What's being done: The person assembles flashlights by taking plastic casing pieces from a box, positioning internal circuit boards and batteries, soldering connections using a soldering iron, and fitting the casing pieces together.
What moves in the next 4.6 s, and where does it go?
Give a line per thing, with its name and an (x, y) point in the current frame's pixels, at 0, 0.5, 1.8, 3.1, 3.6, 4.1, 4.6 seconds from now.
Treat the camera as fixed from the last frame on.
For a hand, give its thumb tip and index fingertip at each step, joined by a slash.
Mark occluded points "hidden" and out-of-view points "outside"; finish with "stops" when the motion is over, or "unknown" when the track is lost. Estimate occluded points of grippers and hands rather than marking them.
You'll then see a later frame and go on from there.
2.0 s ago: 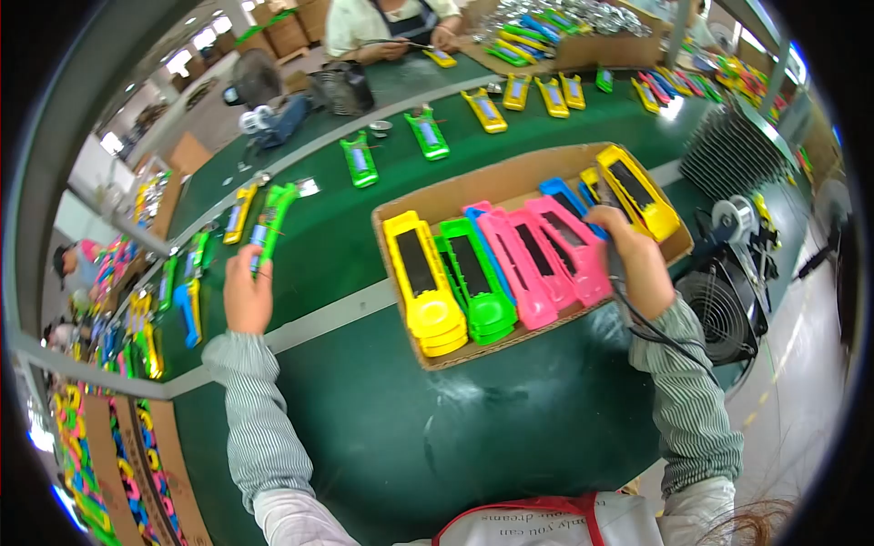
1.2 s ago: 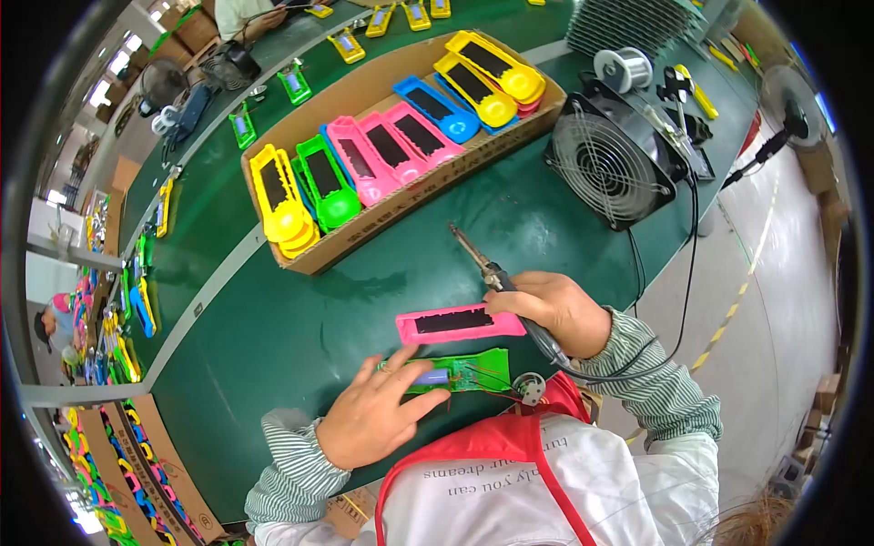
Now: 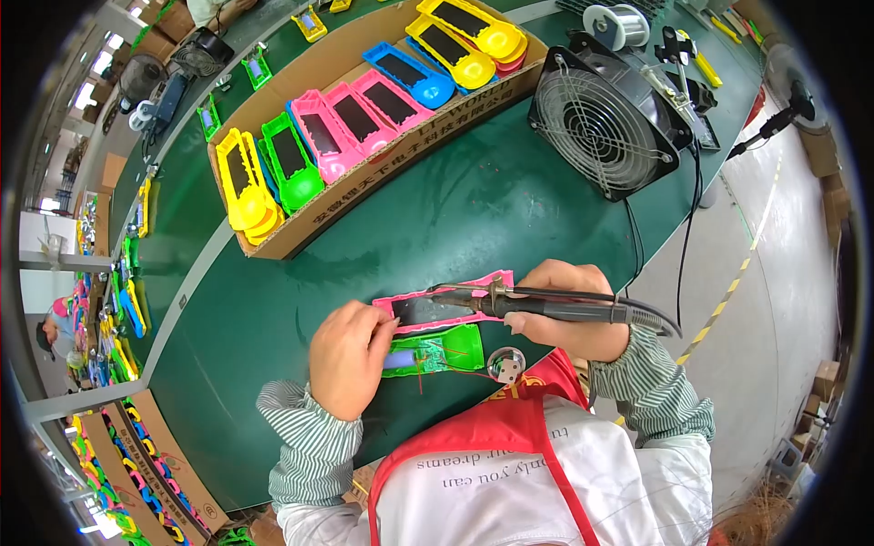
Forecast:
pink casing with solar panel: (440, 306) (440, 306) (440, 306) (440, 306) (440, 306) (440, 306) (455, 295)
soldering iron: (546, 307) (507, 299) (506, 297) (580, 277) (563, 272) (576, 267) (592, 302)
left hand: (393, 322)/(387, 323) (387, 323)/(382, 324) (388, 322)/(380, 320) (460, 311)/(456, 308) stops
right hand: (515, 322)/(523, 300) (477, 316)/(485, 303) (485, 312)/(492, 296) (566, 289)/(573, 278) (551, 288)/(556, 275) (564, 281)/(570, 271) (574, 313)/(583, 294)

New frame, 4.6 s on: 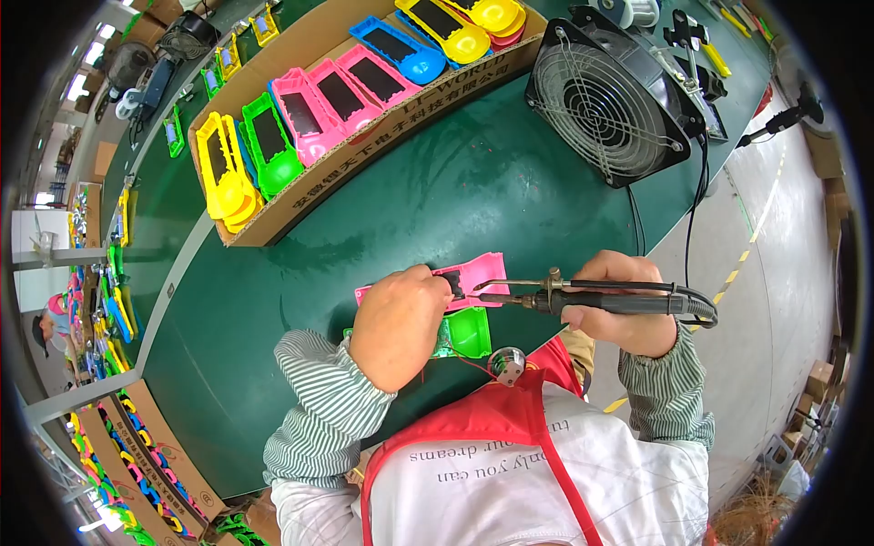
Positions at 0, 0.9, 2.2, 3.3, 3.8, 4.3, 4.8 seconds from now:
green flashlight casing with battery and circuit board: (444, 336) (444, 336) (444, 336) (418, 340) (425, 339) stops
soldering iron: (590, 302) (594, 302) (587, 282) (582, 334) (571, 356) (555, 365) (549, 363)
left hand: (444, 301)/(441, 296) (453, 302)/(450, 295) (450, 299)/(442, 298) (411, 385)/(424, 371) (432, 357)/(426, 350) (424, 361)/(423, 353) (425, 360)/(425, 352)
right hand: (570, 313)/(581, 292) (577, 312)/(586, 294) (575, 292)/(581, 281) (569, 346)/(578, 328) (556, 366)/(567, 348) (531, 380)/(549, 357) (528, 373)/(539, 356)

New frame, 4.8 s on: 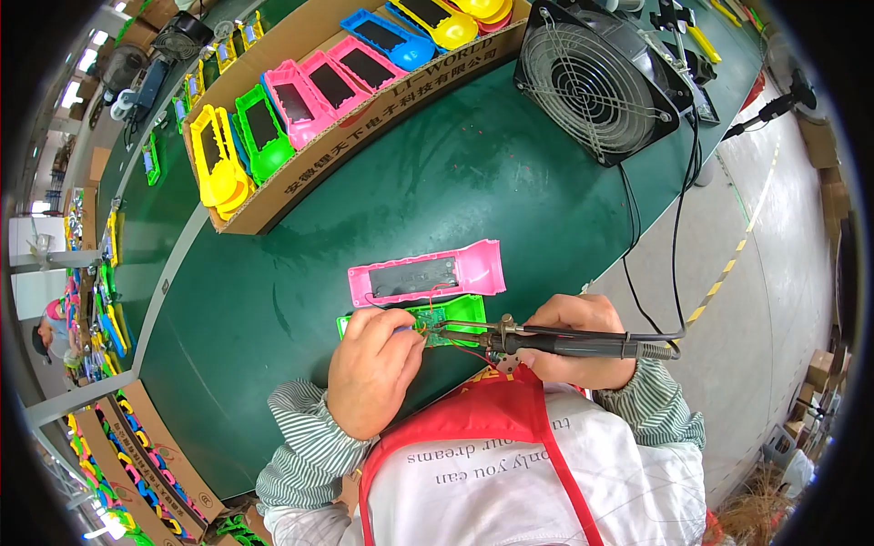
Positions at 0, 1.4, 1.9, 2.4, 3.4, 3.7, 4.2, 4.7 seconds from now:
green flashlight casing with battery and circuit board: (421, 324) (421, 329) (429, 323) (433, 321) (423, 327) (434, 337) (306, 299) (122, 275)
pink casing with solar panel: (425, 276) (425, 276) (425, 276) (425, 276) (433, 271) (412, 312) (254, 295) (114, 282)
soldering iron: (546, 343) (572, 344) (555, 350) (556, 351) (600, 264) (601, 254) (580, 190) (401, 29)
left hand: (419, 346)/(419, 336) (405, 361)/(398, 350) (427, 350)/(422, 340) (430, 348)/(427, 342) (382, 279)/(377, 250) (365, 354)/(367, 339) (251, 366)/(226, 323) (134, 293)/(119, 293)
right hand: (525, 354)/(536, 336) (553, 357)/(562, 337) (539, 361)/(547, 343) (538, 361)/(547, 342) (576, 275)/(589, 256) (579, 262)/(593, 243) (554, 202)/(567, 181) (376, 49)/outside

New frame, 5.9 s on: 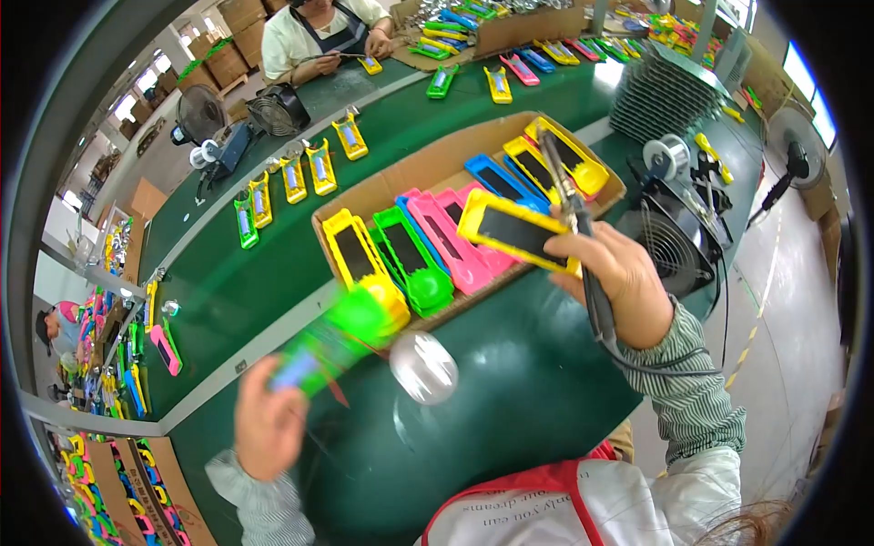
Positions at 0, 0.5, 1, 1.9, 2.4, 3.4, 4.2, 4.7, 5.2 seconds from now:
soldering iron: (580, 239) (575, 391) (637, 381) (609, 398) (600, 397) (631, 391) (662, 377) (656, 371) (652, 372)
green flashlight casing with battery and circuit board: (328, 344) (528, 447) (493, 449) (564, 425) stops
yellow casing with solar panel: (522, 233) (532, 404) (545, 400) (545, 400) (545, 400) (545, 400) (561, 385) stops
left hand: (302, 401)/(296, 388) (485, 484)/(512, 464) (575, 450)/(578, 443) (508, 415)/(499, 414) (509, 413)/(501, 412) (508, 414)/(504, 409) (573, 408)/(569, 403) (570, 398)/(563, 397) (569, 399)/(563, 397)
right hand: (575, 274)/(557, 242) (584, 416)/(567, 410) (626, 408)/(629, 382) (595, 409)/(598, 401) (586, 408)/(588, 399) (621, 399)/(624, 389) (659, 384)/(660, 374) (648, 380)/(649, 373) (644, 382)/(645, 372)

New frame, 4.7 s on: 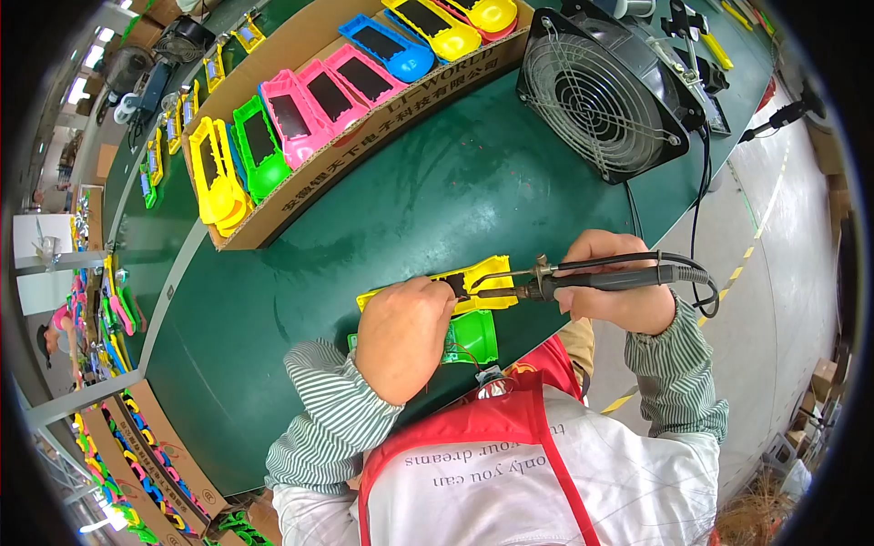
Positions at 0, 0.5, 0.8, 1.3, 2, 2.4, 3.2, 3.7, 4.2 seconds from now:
soldering iron: (580, 283) (575, 283) (593, 291) (596, 323) (569, 365) (571, 363) (567, 363) (529, 359) (512, 352)
green flashlight casing with battery and circuit board: (453, 340) (453, 340) (453, 340) (453, 340) (422, 342) (427, 338) (407, 325) (400, 321) (396, 320)
yellow casing with solar panel: (445, 287) (445, 287) (445, 287) (449, 285) (428, 278) stops
left hand: (450, 304)/(444, 302) (449, 306)/(445, 302) (448, 305)/(445, 303) (450, 304)/(442, 303) (424, 393)/(433, 379) (441, 367)/(440, 357) (410, 347)/(411, 337) (394, 341)/(391, 333) (395, 342)/(392, 331)
right hand: (563, 295)/(570, 284) (559, 296)/(564, 280) (584, 302)/(590, 286) (578, 336)/(594, 315) (555, 375)/(570, 356) (559, 374)/(576, 355) (551, 377)/(564, 355) (513, 375)/(521, 353) (493, 369)/(504, 346)

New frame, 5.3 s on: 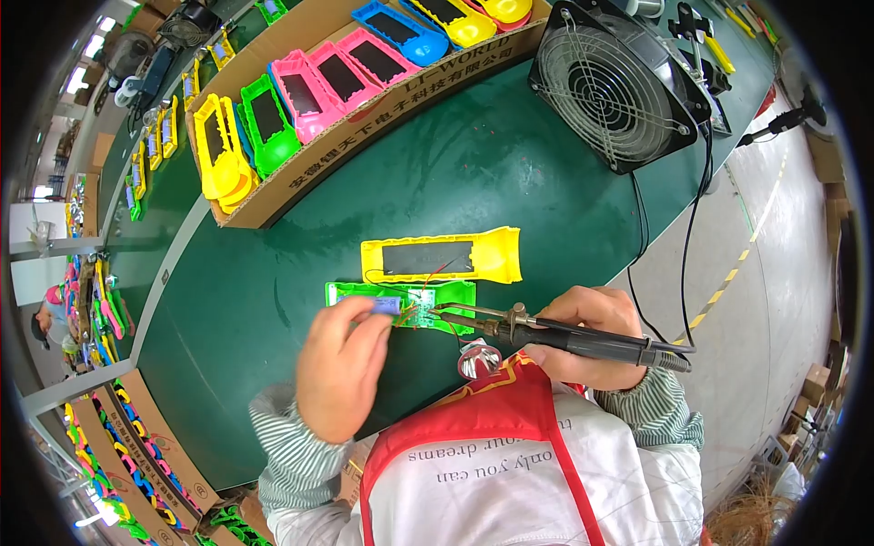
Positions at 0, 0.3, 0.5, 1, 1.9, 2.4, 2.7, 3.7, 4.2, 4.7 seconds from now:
soldering iron: (549, 336) (555, 340) (556, 344) (543, 352) (549, 349) (596, 308) (609, 288) (624, 261) (611, 248) (600, 244)
green flashlight casing with battery and circuit board: (404, 303) (404, 303) (404, 303) (419, 314) (424, 312) (427, 314) (488, 294) stops
yellow casing with solar panel: (438, 257) (438, 257) (438, 257) (438, 257) (438, 257) (438, 257) (447, 256) (461, 247) stops
left hand: (383, 342)/(386, 322) (352, 389)/(356, 369) (368, 384)/(369, 372) (411, 340)/(406, 333) (412, 343)/(409, 335) (414, 344)/(408, 333) (439, 287)/(432, 263) (490, 268)/(483, 260) (472, 256)/(465, 254) (475, 256)/(468, 255)
right hand: (534, 351)/(547, 325) (539, 353)/(550, 333) (541, 356)/(552, 336) (529, 364)/(539, 346) (535, 360)/(544, 341) (576, 321)/(593, 300) (595, 300)/(606, 279) (611, 272)/(620, 253) (599, 258)/(603, 246) (584, 254)/(587, 245)

